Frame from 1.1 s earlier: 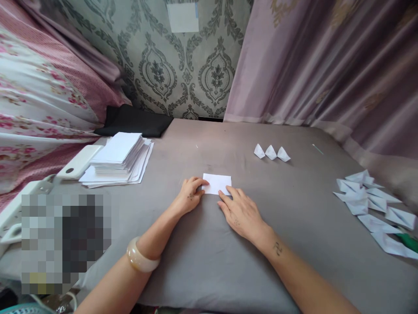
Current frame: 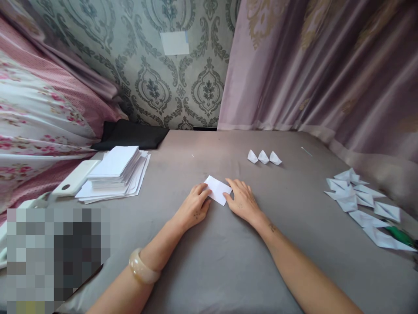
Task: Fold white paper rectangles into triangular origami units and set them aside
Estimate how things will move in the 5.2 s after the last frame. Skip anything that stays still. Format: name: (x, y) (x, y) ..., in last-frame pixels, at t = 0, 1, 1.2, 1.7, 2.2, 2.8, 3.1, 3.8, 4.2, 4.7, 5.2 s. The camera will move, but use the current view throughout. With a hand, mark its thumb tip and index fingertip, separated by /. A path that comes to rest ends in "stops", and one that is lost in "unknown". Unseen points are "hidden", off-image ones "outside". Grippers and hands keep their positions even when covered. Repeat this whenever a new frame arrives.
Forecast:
left hand: (208, 200)/(214, 193) (208, 193)/(208, 193) (198, 198)/(203, 188) (205, 197)/(205, 199) (204, 192)/(203, 199) (202, 191)/(202, 199) (203, 191)/(202, 199) (204, 193)/(201, 201) (205, 193)/(208, 195) (202, 196)/(207, 193) (202, 197)/(202, 190)
right hand: (226, 193)/(226, 180) (226, 199)/(214, 192) (225, 202)/(215, 200) (220, 193)/(220, 197) (218, 191)/(224, 197) (218, 190)/(223, 197) (219, 190)/(223, 197) (219, 190)/(224, 197) (219, 191)/(215, 192) (207, 211)/(206, 197) (218, 207)/(219, 198)

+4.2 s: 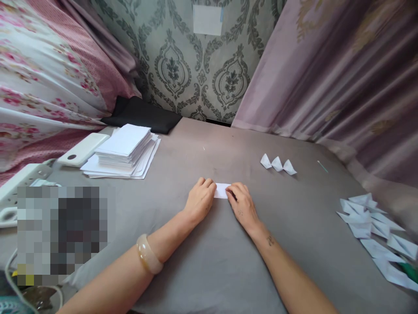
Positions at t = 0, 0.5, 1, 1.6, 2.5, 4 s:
folded white paper: (222, 191) (221, 191) (222, 191) (224, 193) (217, 187) (215, 185)
left hand: (214, 190)/(217, 193) (210, 193)/(215, 191) (210, 194)/(211, 187) (214, 198)/(214, 197) (209, 199)/(216, 199) (211, 192)/(211, 194)
right hand: (229, 191)/(225, 191) (215, 211)/(215, 195) (226, 208)/(227, 198) (231, 200)/(235, 192) (227, 203)/(222, 199) (227, 191)/(228, 195)

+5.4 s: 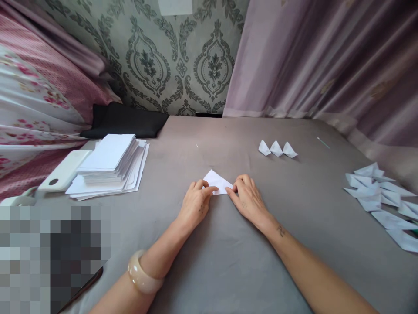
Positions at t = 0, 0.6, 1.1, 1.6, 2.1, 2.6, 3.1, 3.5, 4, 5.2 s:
left hand: (209, 192)/(219, 190) (210, 193)/(219, 188) (209, 192)/(204, 178) (203, 191)/(201, 193) (201, 208)/(214, 194) (212, 203)/(221, 201) (218, 200)/(220, 200) (218, 194)/(217, 196) (219, 193)/(217, 196) (210, 190)/(207, 193)
right hand: (228, 189)/(233, 191) (216, 208)/(214, 192) (221, 204)/(223, 194) (223, 192)/(220, 188) (224, 192)/(217, 192) (231, 200)/(217, 198) (237, 203)/(221, 204) (238, 201)/(222, 203) (240, 201)/(221, 200) (233, 199)/(221, 204)

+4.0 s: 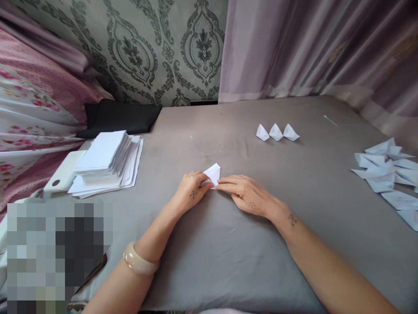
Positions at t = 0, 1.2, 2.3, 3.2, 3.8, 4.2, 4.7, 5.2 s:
left hand: (213, 183)/(212, 186) (204, 181)/(201, 184) (228, 214)/(215, 189) (204, 191)/(199, 177) (211, 187)/(213, 187) (211, 187)/(213, 188) (208, 183)/(211, 185) (210, 183)/(206, 169)
right hand: (234, 190)/(215, 190) (227, 189)/(215, 194) (223, 189)/(210, 189) (214, 198)/(209, 195) (222, 184)/(214, 185) (217, 173)/(215, 165) (218, 176)/(215, 170) (218, 175)/(216, 175)

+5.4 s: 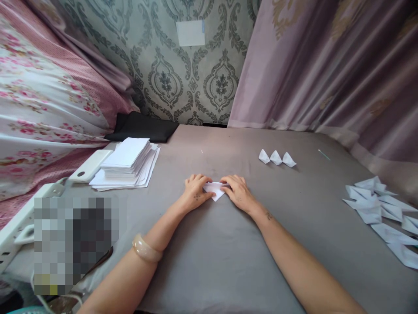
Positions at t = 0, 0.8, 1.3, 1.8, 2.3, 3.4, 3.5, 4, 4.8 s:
left hand: (215, 193)/(212, 184) (208, 187)/(210, 189) (205, 193)/(210, 192) (201, 200)/(205, 199) (206, 187)/(207, 187) (203, 189)/(205, 181) (204, 189)/(206, 186) (209, 184)/(208, 182) (212, 192)/(211, 193)
right hand: (223, 187)/(219, 185) (226, 188)/(218, 189) (227, 192)/(219, 192) (227, 195)/(221, 194) (210, 197)/(211, 188) (229, 189)/(226, 177) (229, 190)/(224, 176) (230, 189)/(229, 176) (235, 191)/(230, 193)

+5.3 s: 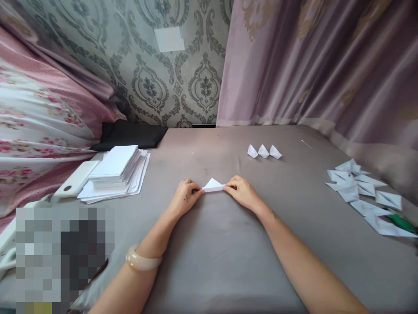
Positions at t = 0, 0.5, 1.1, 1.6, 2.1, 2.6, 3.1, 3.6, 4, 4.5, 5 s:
folded white paper: (213, 186) (213, 187) (212, 187) (212, 187) (213, 187) (213, 186) (212, 186) (215, 186) (216, 184) (200, 174) (185, 168)
left hand: (203, 190)/(202, 192) (200, 188)/(199, 193) (201, 189)/(199, 195) (200, 190)/(199, 193) (201, 191)/(200, 189) (207, 199)/(213, 195) (202, 206)/(210, 193) (205, 197)/(211, 194) (212, 188)/(212, 187) (194, 180)/(199, 182) (183, 175)/(189, 176)
right hand: (225, 187)/(223, 190) (225, 185)/(228, 190) (225, 185)/(229, 191) (225, 186)/(228, 190) (226, 186)/(229, 187) (223, 196)/(215, 192) (215, 199)/(213, 189) (230, 192)/(228, 192) (239, 181)/(233, 183) (203, 167)/(209, 163) (189, 169)/(191, 172)

